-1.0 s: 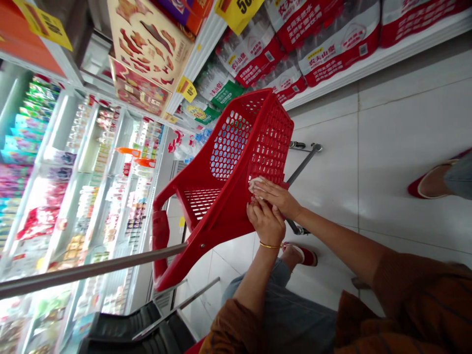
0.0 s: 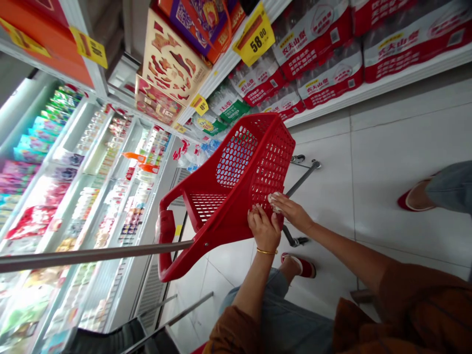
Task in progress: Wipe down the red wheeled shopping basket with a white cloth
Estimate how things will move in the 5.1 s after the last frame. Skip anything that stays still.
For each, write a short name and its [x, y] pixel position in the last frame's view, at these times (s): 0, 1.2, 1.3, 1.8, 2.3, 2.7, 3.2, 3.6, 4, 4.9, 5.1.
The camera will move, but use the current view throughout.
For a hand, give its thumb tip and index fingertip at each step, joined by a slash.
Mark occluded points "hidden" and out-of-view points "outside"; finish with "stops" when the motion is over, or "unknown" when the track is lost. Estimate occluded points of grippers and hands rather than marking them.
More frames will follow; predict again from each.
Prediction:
white cloth: [274, 200] [263, 201] [263, 200] [258, 187] [252, 189] [263, 196] [273, 198] [261, 190] [265, 196] [266, 194] [269, 196]
left hand: [272, 214]/[259, 204] [263, 209]/[251, 199] [262, 205]/[251, 196] [260, 203]/[252, 193] [259, 207]/[253, 196] [261, 205]/[253, 196] [256, 206]/[253, 197] [258, 205]/[254, 197] [260, 205]/[254, 197] unknown
right hand: [278, 209]/[270, 200] [269, 212]/[260, 202] [269, 211]/[260, 202] [264, 200]/[255, 189] [258, 203]/[250, 194] [268, 207]/[261, 197] [278, 206]/[270, 197] [264, 204]/[257, 193] [269, 209]/[262, 199] [270, 206]/[263, 197] [274, 209]/[268, 200]

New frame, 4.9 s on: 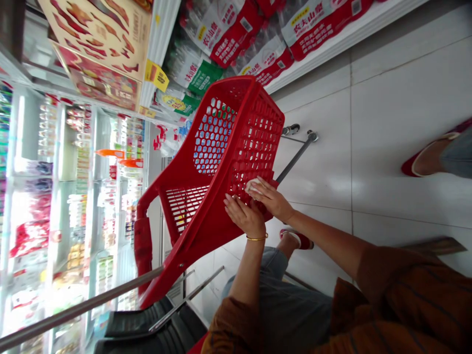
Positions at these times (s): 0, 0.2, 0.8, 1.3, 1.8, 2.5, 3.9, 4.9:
white cloth: [251, 187] [256, 188] [264, 189] [259, 187] [264, 190] [259, 190] [255, 187] [259, 189]
right hand: [258, 200]/[248, 192] [263, 200]/[254, 193] [269, 201]/[262, 192] [266, 200]/[257, 193] [270, 201]/[260, 193] [266, 201]/[255, 192] stops

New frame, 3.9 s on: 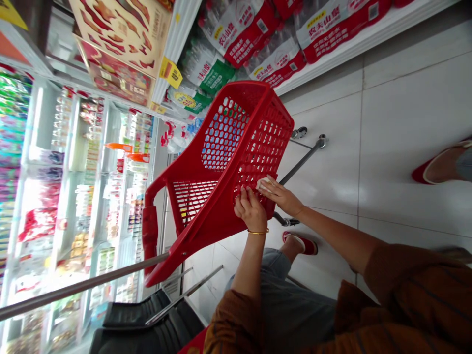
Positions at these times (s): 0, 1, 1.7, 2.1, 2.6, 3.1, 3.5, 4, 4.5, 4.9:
white cloth: [263, 185] [266, 187] [268, 184] [263, 185] [269, 188] [253, 182] [250, 188] [253, 185] [243, 177] [239, 179]
red wheeled shopping basket: [226, 173] [225, 171] [224, 172] [224, 172] [224, 172] [224, 179] [222, 187] [216, 188] [219, 181] [219, 179]
left hand: [254, 195]/[249, 187] [256, 194]/[249, 188] [261, 194]/[249, 189] [260, 195]/[249, 189] [261, 195]/[250, 189] [260, 200]/[251, 193] [261, 206]/[250, 198] [261, 198]/[247, 185] [260, 193]/[249, 183] [257, 196]/[248, 185]
right hand: [270, 196]/[259, 190] [271, 198]/[262, 191] [270, 197]/[262, 188] [267, 198]/[258, 190] [274, 198]/[265, 190] [260, 196]/[249, 188] [260, 200]/[246, 193] [262, 197]/[249, 189] [252, 190]/[240, 182] [249, 192]/[236, 187]

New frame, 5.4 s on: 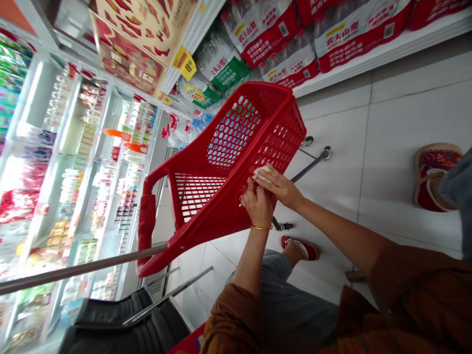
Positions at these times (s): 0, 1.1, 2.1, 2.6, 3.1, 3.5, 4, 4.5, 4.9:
white cloth: [260, 175] [264, 171] [269, 169] [279, 174] [280, 169] [267, 149] [265, 148] [270, 156] [270, 155]
red wheeled shopping basket: [228, 172] [232, 166] [236, 163] stops
left hand: [263, 189]/[261, 186] [260, 185]/[258, 181] [266, 181]/[262, 177] [264, 180]/[264, 174] [266, 176]/[259, 169] [268, 173]/[256, 164] stops
right hand: [268, 188]/[260, 181] [268, 184]/[262, 175] [272, 184]/[268, 173] [280, 186]/[277, 176] [280, 182]/[275, 171] [266, 166]/[264, 150] [267, 165]/[264, 150] [272, 171]/[268, 158] [272, 170]/[268, 157]

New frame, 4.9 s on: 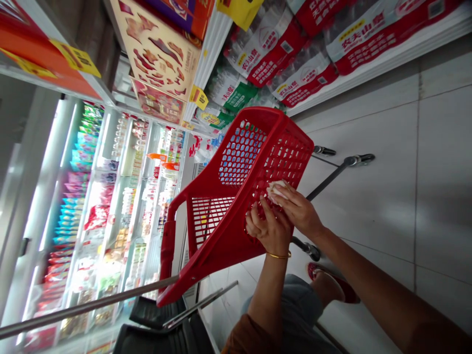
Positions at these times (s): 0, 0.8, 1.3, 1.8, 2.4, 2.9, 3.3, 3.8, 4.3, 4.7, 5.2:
white cloth: [276, 190] [257, 176] [268, 183] [285, 191] [268, 186] [285, 194] [293, 194] [281, 184] [290, 192] [295, 191] [289, 179]
left hand: [273, 210]/[261, 199] [273, 204]/[258, 191] [271, 203]/[259, 190] [268, 198]/[257, 192] [265, 199]/[257, 194] [268, 198]/[258, 194] [271, 201]/[264, 199] [275, 198]/[264, 198] [273, 198]/[264, 194] [274, 199]/[267, 190] [280, 194]/[270, 182]
right hand: [280, 205]/[272, 194] [265, 195]/[254, 185] [275, 200]/[266, 189] [289, 203]/[281, 195] [272, 202]/[264, 190] [287, 207]/[281, 198] [296, 204]/[288, 195] [281, 200]/[277, 188] [291, 204]/[287, 193] [299, 203]/[293, 191] [292, 194]/[286, 181]

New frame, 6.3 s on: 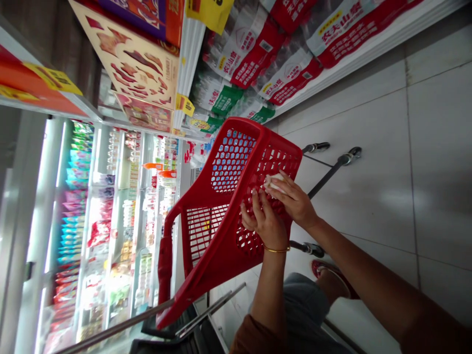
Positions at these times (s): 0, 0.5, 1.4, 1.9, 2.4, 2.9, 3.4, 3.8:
white cloth: [273, 183] [265, 184] [279, 185] [285, 190] [279, 188] [290, 191] [288, 183] [277, 183]
left hand: [267, 204]/[262, 191] [269, 203]/[264, 191] [268, 206]/[261, 194] [267, 199]/[260, 191] [266, 198]/[261, 190] [265, 199]/[262, 192] [268, 205]/[266, 198] [272, 193]/[260, 184]
right hand: [277, 198]/[269, 189] [268, 200]/[258, 191] [283, 199]/[275, 190] [288, 201]/[280, 193] [280, 202]/[273, 192] [294, 202]/[286, 192] [292, 197]/[284, 186] [281, 198]/[272, 187]

